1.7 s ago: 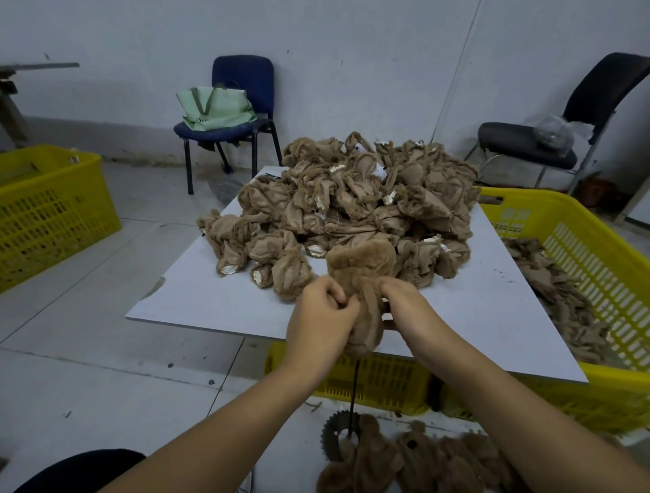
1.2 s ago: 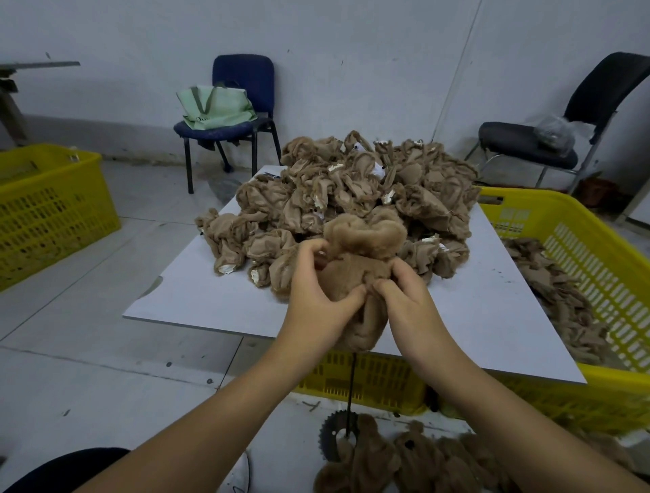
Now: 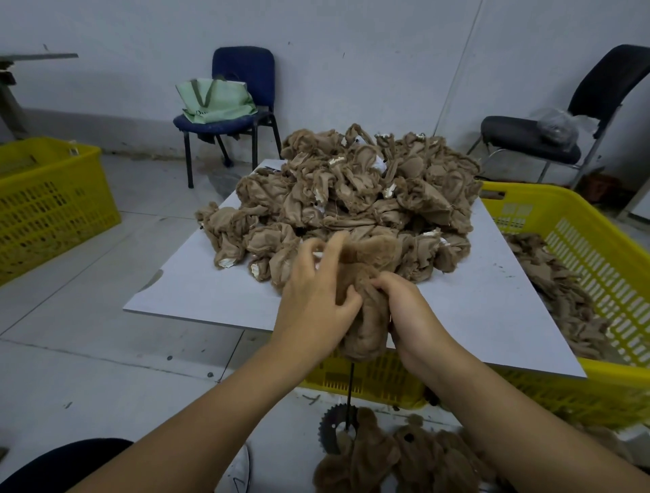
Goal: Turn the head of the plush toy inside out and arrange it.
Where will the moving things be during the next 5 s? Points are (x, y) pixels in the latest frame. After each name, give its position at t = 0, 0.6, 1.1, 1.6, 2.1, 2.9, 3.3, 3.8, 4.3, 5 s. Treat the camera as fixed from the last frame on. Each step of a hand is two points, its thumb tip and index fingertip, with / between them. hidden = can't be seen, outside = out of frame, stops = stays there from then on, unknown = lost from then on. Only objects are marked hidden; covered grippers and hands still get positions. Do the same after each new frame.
brown plush toy skin: (366, 290) (362, 286) (365, 313) (363, 311) (356, 311) (365, 317) (373, 314) (370, 327) (372, 328) (363, 335)
left hand: (358, 284)/(351, 233) (351, 290)/(344, 266) (360, 301)/(353, 295) (366, 262)/(358, 272) (368, 281)/(343, 284) (375, 283)/(346, 293) (388, 268)/(350, 286) (373, 275)/(348, 299) (381, 274)/(354, 304) (378, 279)/(361, 300)
right hand: (366, 282)/(353, 289) (358, 278)/(369, 297) (365, 277)/(360, 298) (371, 268)/(360, 278) (369, 276)/(358, 278) (374, 280)/(365, 290) (381, 278)/(369, 281) (372, 283)/(365, 294) (376, 289)/(360, 288) (365, 295)/(353, 289)

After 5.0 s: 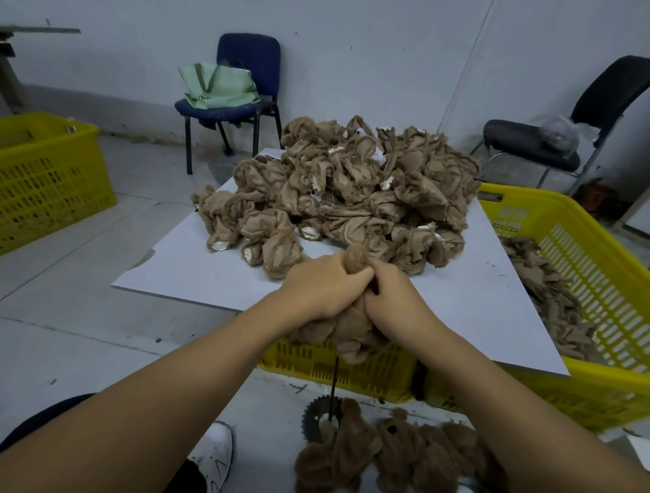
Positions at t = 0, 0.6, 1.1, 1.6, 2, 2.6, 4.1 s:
brown plush toy skin: (351, 320) (344, 316) (346, 341) (344, 339) (345, 338) (340, 345) (337, 323)
left hand: (370, 265)/(351, 285) (359, 263)/(352, 275) (362, 293)/(352, 313) (361, 292)/(368, 299) (353, 284)/(362, 292) (359, 296)/(375, 301) (340, 243)/(335, 270)
right hand: (355, 280)/(344, 274) (345, 275)/(350, 283) (358, 306)/(350, 299) (352, 301)/(349, 299) (353, 293)/(341, 284) (356, 310)/(345, 306) (335, 274)/(327, 274)

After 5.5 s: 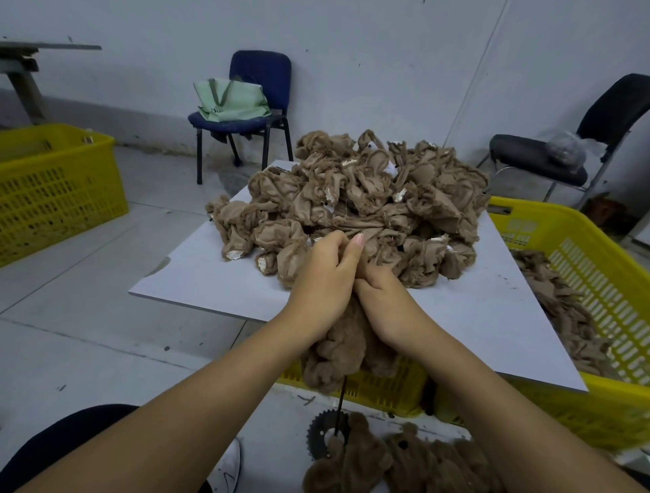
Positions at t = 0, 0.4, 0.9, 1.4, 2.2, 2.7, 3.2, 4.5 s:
brown plush toy skin: (348, 337) (340, 344) (344, 341) (345, 347) (346, 364) (349, 370) (355, 365) (358, 321)
left hand: (361, 232)/(352, 261) (361, 261)/(357, 272) (365, 264)/(361, 277) (365, 261)/(358, 276) (371, 266)/(360, 294) (376, 274)/(362, 291) (378, 271)/(354, 283) (341, 284)/(345, 286)
right hand: (348, 276)/(330, 282) (346, 299)/(335, 307) (352, 300)/(335, 298) (348, 303)/(345, 310) (345, 311)/(347, 325) unknown

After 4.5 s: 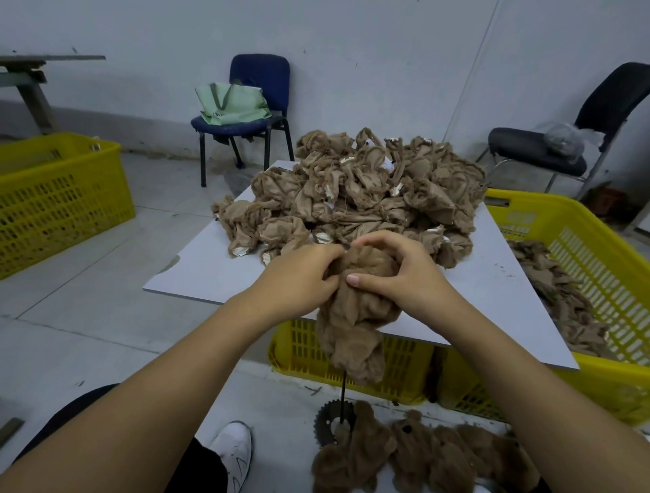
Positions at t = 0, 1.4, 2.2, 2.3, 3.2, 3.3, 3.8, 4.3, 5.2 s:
brown plush toy skin: (357, 305) (370, 295) (364, 301) (367, 308) (378, 352) (376, 353) (364, 358) (361, 353) (361, 366)
left hand: (340, 272)/(345, 273) (357, 241)/(346, 236) (338, 260)/(338, 258) (338, 265)/(345, 259) (341, 314)/(347, 283) (343, 297)/(352, 276) (344, 308)/(345, 302) (389, 276)/(389, 285) (379, 293)/(380, 305)
right hand: (347, 277)/(352, 245) (353, 248)/(359, 242) (349, 253)/(351, 271) (351, 249)/(354, 272) (346, 309)/(347, 314) (356, 297)/(358, 304) (354, 311)/(353, 315) unknown

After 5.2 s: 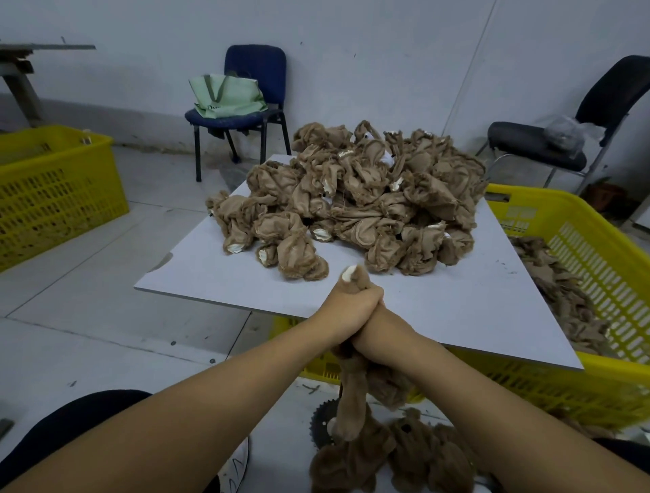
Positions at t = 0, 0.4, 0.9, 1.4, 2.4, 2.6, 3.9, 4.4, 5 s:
brown plush toy skin: (361, 368) (358, 369) (355, 371) (362, 350) (364, 300) (359, 291) (362, 286) (360, 312) (352, 324)

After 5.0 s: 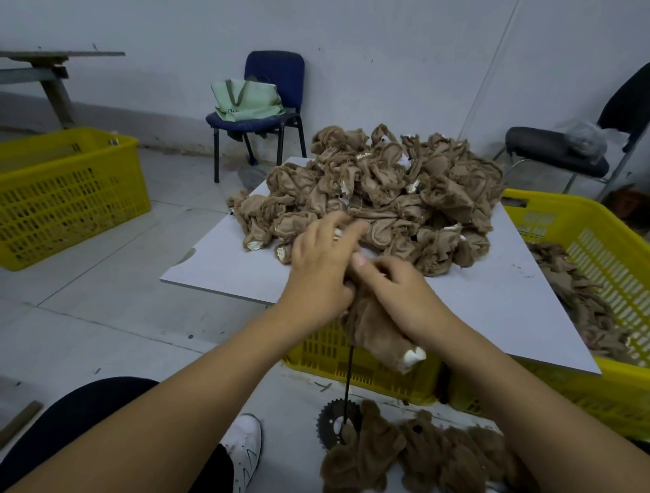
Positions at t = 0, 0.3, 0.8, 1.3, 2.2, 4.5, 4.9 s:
brown plush toy skin: (370, 317) (368, 306) (367, 282) (380, 275) (390, 265) (363, 261) (367, 277)
left hand: (345, 274)/(362, 231) (352, 291)/(348, 301) (354, 287)/(361, 273) (356, 274)/(378, 236) (355, 275)/(386, 230) (377, 263)/(389, 260) (368, 302)/(383, 300)
right hand: (351, 255)/(351, 275) (376, 306)/(374, 309) (376, 301)/(361, 299) (383, 292)/(370, 288) (372, 294)/(366, 300) unknown

